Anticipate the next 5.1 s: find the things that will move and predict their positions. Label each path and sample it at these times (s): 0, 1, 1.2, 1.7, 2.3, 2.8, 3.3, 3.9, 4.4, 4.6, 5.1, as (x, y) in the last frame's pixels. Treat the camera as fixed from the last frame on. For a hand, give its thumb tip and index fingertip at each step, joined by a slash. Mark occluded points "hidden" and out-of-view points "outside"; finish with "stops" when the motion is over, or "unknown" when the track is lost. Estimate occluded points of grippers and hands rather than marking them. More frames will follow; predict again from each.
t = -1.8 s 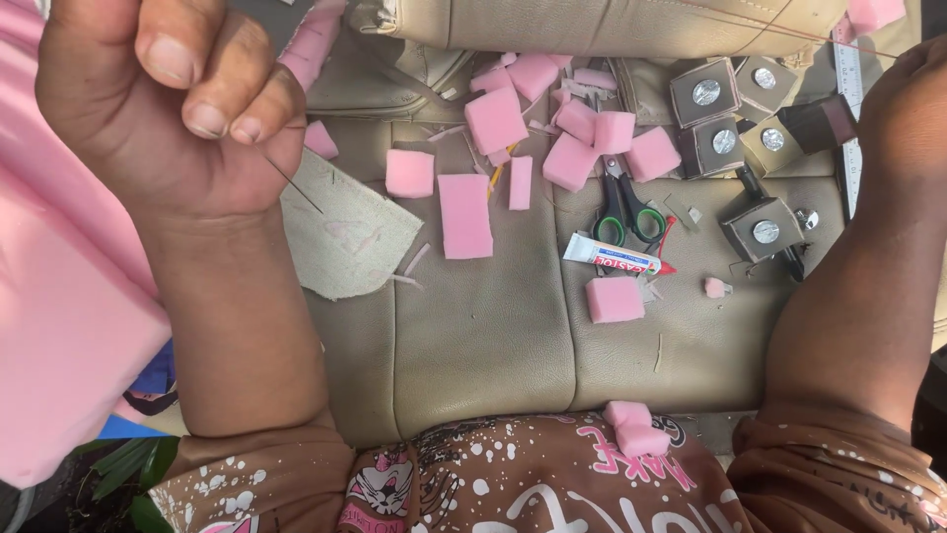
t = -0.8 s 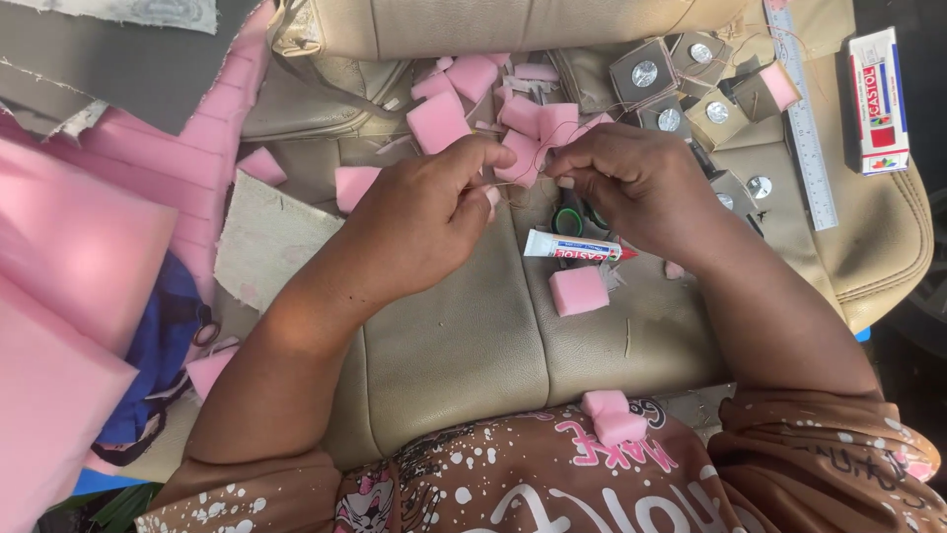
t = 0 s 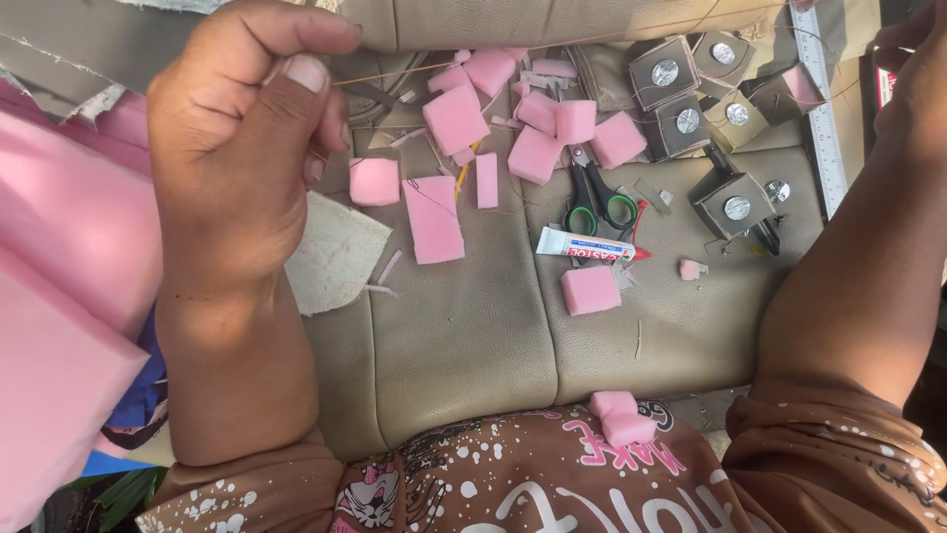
black and green scissors: (593, 192) (593, 192) (593, 192) (593, 192) (593, 192) (585, 188) (655, 220) (708, 256) (695, 227) (671, 269) (701, 229)
needle with brown thread: (337, 89) (519, 215) (527, 189) (538, 207) (468, 239) (410, 249) (352, 260) stops
left hand: (305, 62)/(338, 39) (515, 156)/(568, 142) (520, 147)/(563, 141) (521, 177)/(580, 147) (416, 238)/(463, 214) (456, 260)/(446, 261) (642, 149)/(638, 141) (618, 123)/(626, 128) (582, 181)/(600, 184) (574, 133)/(589, 138) (564, 228)/(574, 154)
right hand: (917, 11)/(880, 29) (498, 293)/(479, 249) (514, 250)/(502, 252) (534, 245)/(527, 255) (643, 212)/(615, 195) (591, 222)/(629, 216) (672, 244)/(699, 229) (729, 320)/(679, 301) (733, 293)/(662, 279) (723, 334)/(644, 319) (742, 295)/(648, 288)

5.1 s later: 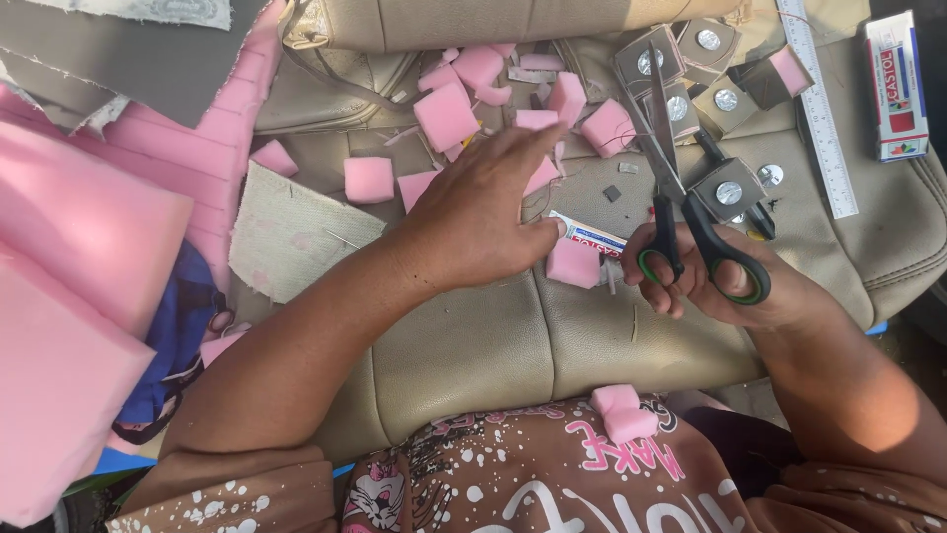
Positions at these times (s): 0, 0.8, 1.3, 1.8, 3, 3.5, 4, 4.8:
black and green scissors: (676, 200) (668, 200) (657, 222) (657, 223) (683, 224) stops
needle with brown thread: (345, 240) (345, 240) (345, 240) hidden (435, 102) (482, 153) (478, 155) (455, 167)
left hand: (559, 218)/(567, 144) (625, 186)/(639, 199) (468, 132)/(504, 115) (382, 276)/(395, 279) (421, 135)/(419, 128) (475, 153)/(463, 139) (468, 162)/(458, 146) (443, 168)/(441, 161)
right hand: (735, 274)/(646, 274) (737, 276)/(668, 292) (669, 278)/(699, 255) (698, 268)/(725, 261) unknown

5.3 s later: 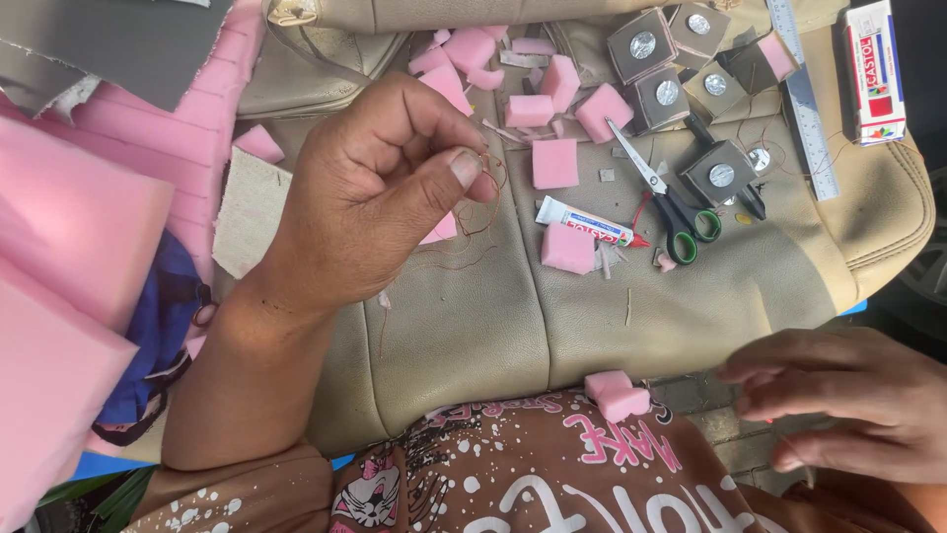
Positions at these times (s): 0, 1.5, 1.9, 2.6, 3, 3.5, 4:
needle with brown thread: (487, 160) (508, 183) (596, 125) outside outside (795, 29) (728, 84)
thin pink foam strip: (467, 165) (467, 165) (467, 165) (467, 165) (467, 165) (467, 165) (453, 182)
left hand: (471, 158)/(473, 148) (507, 164)/(515, 119) (561, 81)/outside (450, 152)/(443, 180) (395, 192)/(397, 190) (462, 187)/(476, 151) (455, 170)/(451, 137)
right hand: (775, 467)/(742, 422) (543, 165)/(530, 160) (617, 77)/(620, 81) outside outside (762, 112)/(743, 112) (554, 127)/(527, 83)

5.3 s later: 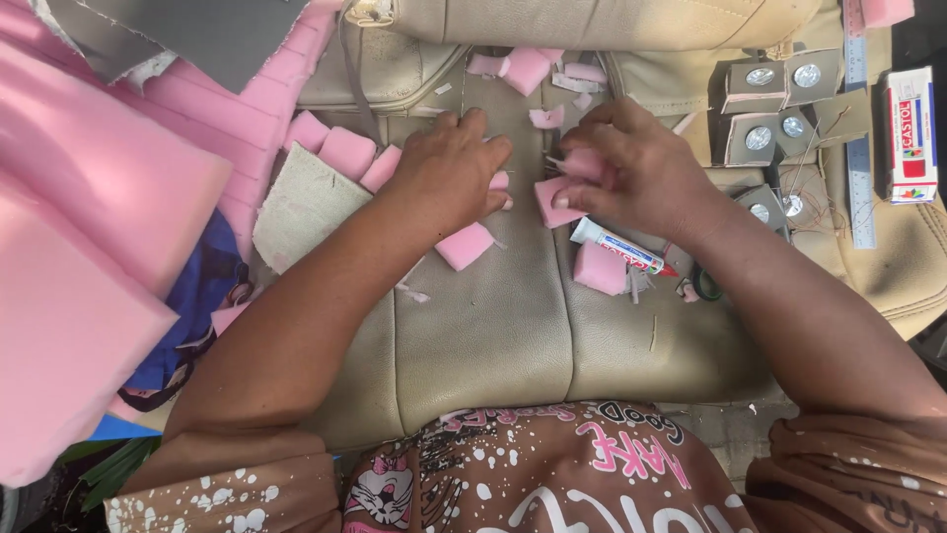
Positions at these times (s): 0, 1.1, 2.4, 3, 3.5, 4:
glue tube with red tip: (621, 247) hidden (630, 256) (795, 177) (803, 194) (810, 213)
beige seat cover with pink foam padding: (584, 22) (584, 22) (584, 22) (584, 22) (584, 22) (598, 7)
rectangular pink foam slab: (465, 244) (494, 242) (377, 174) hidden hidden hidden
large pink foam block: (382, 167) (244, 110) stops
pink foam cube: (559, 201) (403, 176) (403, 176) hidden hidden hidden
pink foam block: (601, 268) (613, 248) hidden hidden hidden hidden
gray square with silver button: (755, 81) (755, 81) (755, 81) (755, 81) (769, 89) (791, 100)
left hand: (507, 200)/(495, 160) (493, 264)/(508, 233) (530, 220)/(537, 195) (432, 124)/(426, 126) (454, 119)/(449, 113) outside
right hand: (564, 188)/(567, 145) (616, 267)/(599, 234) (635, 287)/(616, 237) (772, 162)/(803, 119) (725, 158)/(744, 123) outside/(832, 4)

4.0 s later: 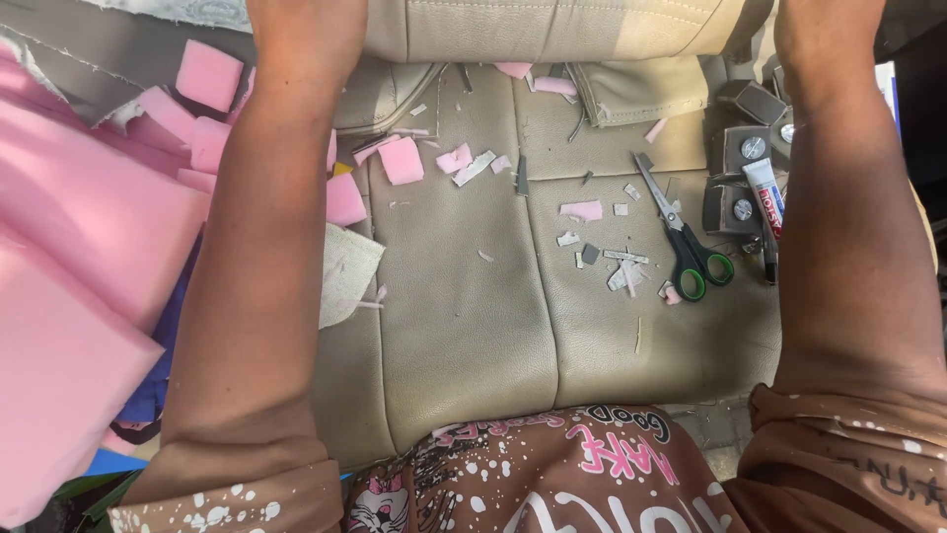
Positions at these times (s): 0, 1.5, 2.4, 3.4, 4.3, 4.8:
beige seat cover with pink foam padding: (555, 30) (571, 109) (560, 106) (584, 111) (570, 114) (539, 111)
left hand: (358, 9)/outside (470, 18)/outside (536, 39)/outside (561, 10)/(561, 1) (664, 200)/(692, 179) (304, 84)/(308, 9)
right hand: outside/(784, 10) outside (761, 79)/(764, 98) outside (688, 69)/(702, 75) (404, 21)/(423, 43)

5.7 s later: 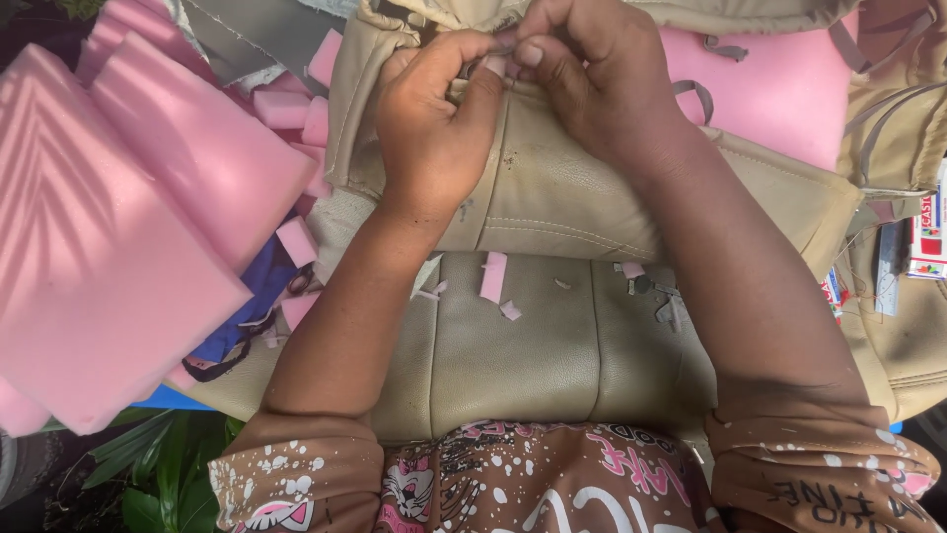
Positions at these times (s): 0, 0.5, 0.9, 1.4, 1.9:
beige seat cover with pink foam padding: (607, 133) (618, 135) (619, 146) (619, 222) (613, 232)
left hand: (486, 66)/(494, 53) (474, 64)/(462, 40) (508, 211)/(530, 174) (571, 141)/(597, 107) (578, 37)/(604, 37)
right hand: (525, 37)/(521, 44) (558, 9)/(563, 26) (619, 93)/(623, 55) (575, 378)/(566, 356) (591, 226)/(657, 130)

